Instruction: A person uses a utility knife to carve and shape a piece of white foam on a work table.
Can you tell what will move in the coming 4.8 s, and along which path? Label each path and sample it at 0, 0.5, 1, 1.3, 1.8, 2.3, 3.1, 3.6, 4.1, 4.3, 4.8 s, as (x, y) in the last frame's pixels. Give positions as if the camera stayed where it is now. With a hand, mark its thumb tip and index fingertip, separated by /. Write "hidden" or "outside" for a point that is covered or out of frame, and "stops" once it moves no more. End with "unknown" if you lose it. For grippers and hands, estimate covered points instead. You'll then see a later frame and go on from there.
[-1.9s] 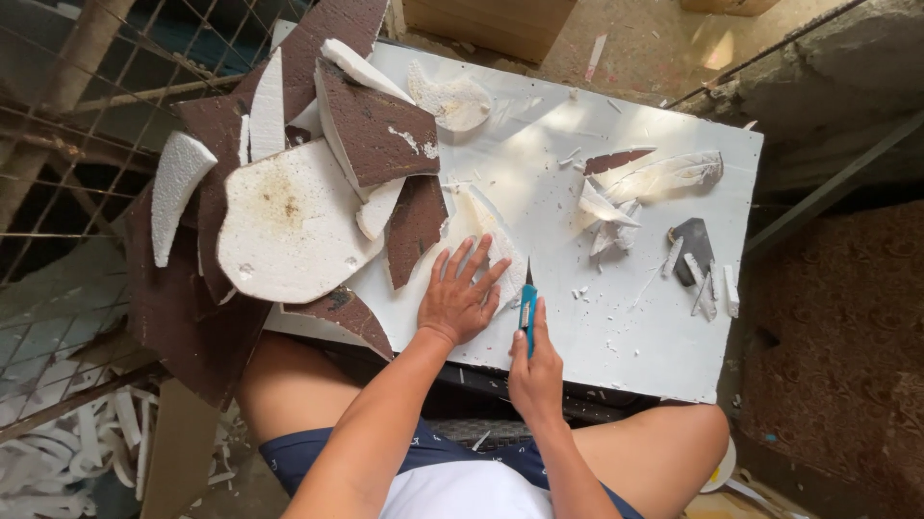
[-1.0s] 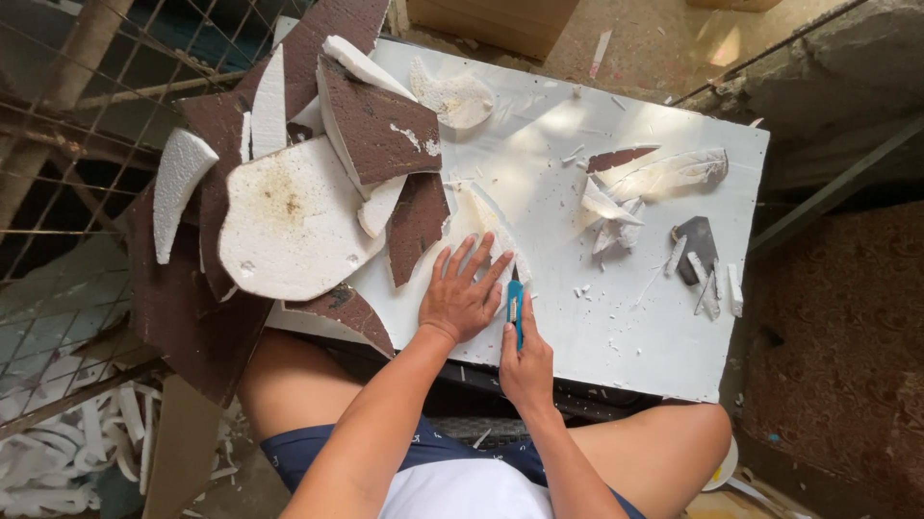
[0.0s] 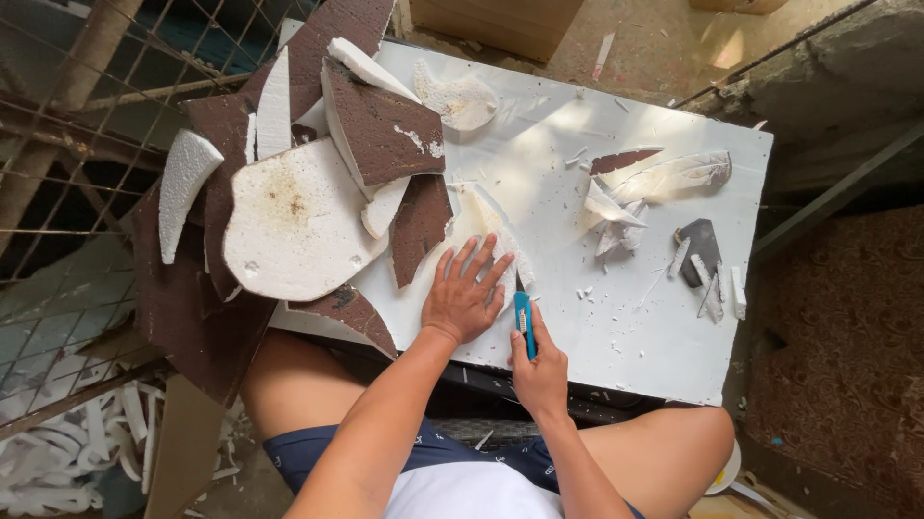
blue utility knife: (524, 316) (552, 313) (544, 246) (555, 246) (566, 276) (571, 298) (541, 287) stops
white foam wedge being carved: (491, 244) (490, 243) (486, 243) (494, 248) (501, 256) (503, 241) (499, 229) stops
left hand: (499, 289)/(513, 254) (501, 288)/(512, 254) (498, 285)/(501, 252) (494, 285)/(480, 278) (498, 316)/(499, 294) (516, 308)/(523, 277) (519, 297)/(529, 258) (516, 291)/(529, 252) stops
right hand: (516, 335)/(530, 304) (534, 333)/(560, 307) (522, 264)/(547, 249) (537, 264)/(556, 249) (543, 288)/(567, 273) (555, 314)/(575, 298) (536, 315)/(553, 273) (529, 311)/(548, 271) stops

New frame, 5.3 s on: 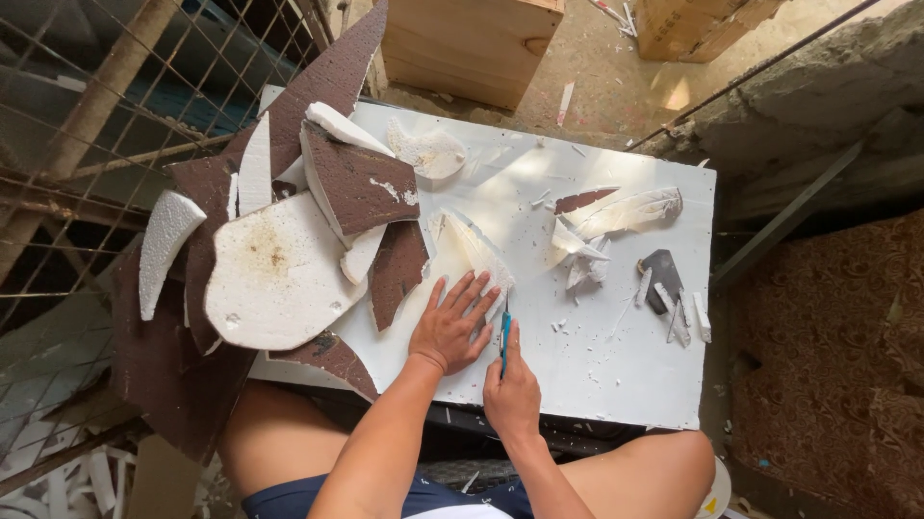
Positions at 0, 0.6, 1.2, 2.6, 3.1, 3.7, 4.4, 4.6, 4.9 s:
blue utility knife: (505, 332) (514, 321) (511, 318) (523, 261) (621, 325) (579, 269) (522, 317) (503, 322) (506, 315)
white foam wedge being carved: (471, 264) (471, 263) (468, 264) (478, 259) (554, 319) (510, 317) (496, 259) stops
left hand: (491, 326)/(500, 287) (492, 326)/(499, 287) (491, 327)/(500, 290) (487, 328)/(491, 306) (517, 351)/(514, 314) (491, 324)/(486, 304) (476, 292)/(470, 278) (476, 298)/(473, 282) (482, 301)/(477, 286)
right hand: (502, 364)/(515, 322) (509, 341)/(525, 309) (505, 339)/(517, 308) (499, 288)/(516, 273) (591, 339)/(605, 334) (551, 285)/(561, 280) (512, 339)/(528, 309) (494, 340)/(508, 300) (494, 335)/(511, 304)

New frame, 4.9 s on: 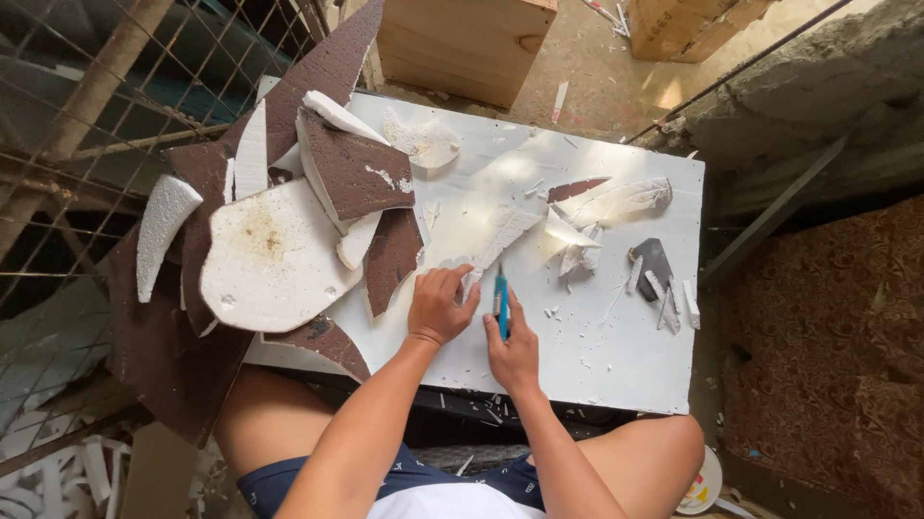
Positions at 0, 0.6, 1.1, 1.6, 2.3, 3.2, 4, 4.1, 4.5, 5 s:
blue utility knife: (501, 300) (537, 308) (532, 305) (580, 315) (515, 287) (499, 293) stops
white foam wedge being carved: (494, 242) (485, 257) (488, 263) (497, 276) (483, 242) stops
left hand: (478, 286)/(472, 272) (472, 258)/(491, 246) (494, 286)/(471, 247) (472, 291)/(497, 262) (486, 278)/(480, 243) (489, 277)/(481, 241) (486, 276)/(481, 239) stops
right hand: (489, 319)/(506, 289) (533, 312)/(536, 290) (524, 317)/(539, 290) (570, 322)/(582, 313) (510, 308)/(516, 286) (499, 317)/(502, 277) (498, 318)/(501, 275) stops

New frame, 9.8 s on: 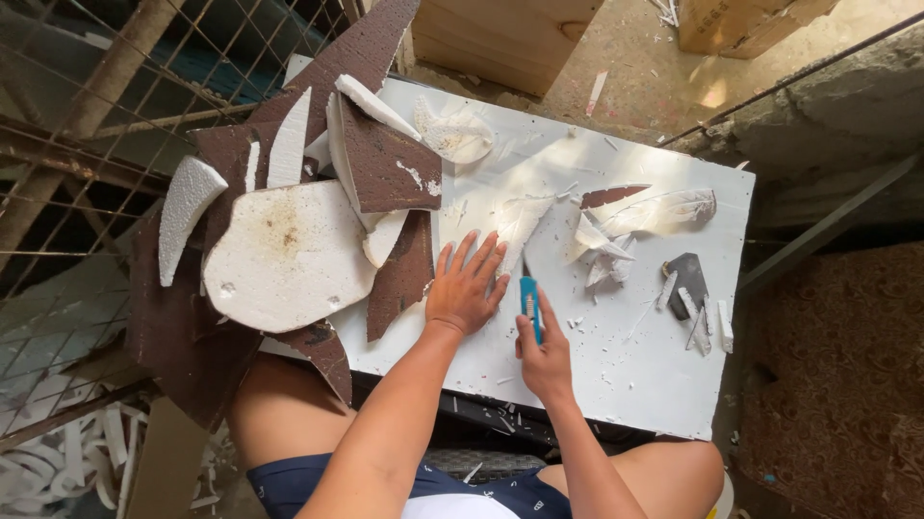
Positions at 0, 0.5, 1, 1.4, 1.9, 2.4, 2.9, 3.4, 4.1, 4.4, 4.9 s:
blue utility knife: (530, 300) (547, 278) (526, 279) (525, 275) (523, 276) (527, 297) (525, 273) (526, 292) (528, 269) stops
right hand: (521, 318)/(535, 287) (535, 295)/(553, 266) (520, 297)/(530, 267) (520, 295)/(531, 265) (518, 299)/(530, 267) (521, 318)/(532, 285) (518, 292)/(530, 260) (520, 314)/(532, 281) (521, 285)/(532, 259) (521, 283)/(533, 256) (523, 289)/(533, 264)

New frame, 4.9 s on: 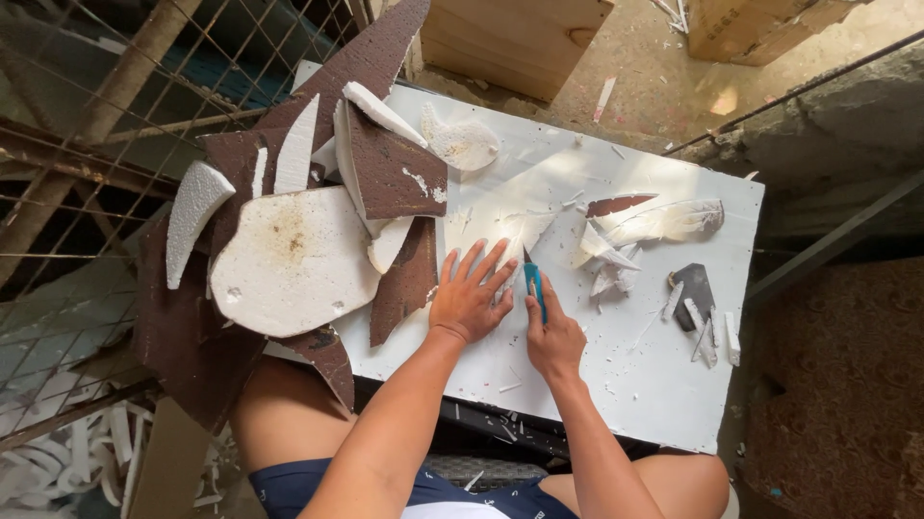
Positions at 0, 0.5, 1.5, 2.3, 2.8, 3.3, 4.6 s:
blue utility knife: (534, 283) (528, 284) (533, 282) (551, 272) (540, 273) (531, 280) (527, 295)
white foam wedge being carved: (514, 249) (514, 250) (515, 250) (512, 251) (508, 257) (503, 260) (500, 265)
right hand: (527, 298)/(537, 273) (524, 308)/(531, 274) (530, 306)/(538, 276) (544, 292)/(553, 261) (537, 295)/(543, 261) (532, 306)/(538, 269) (528, 320)/(531, 287)

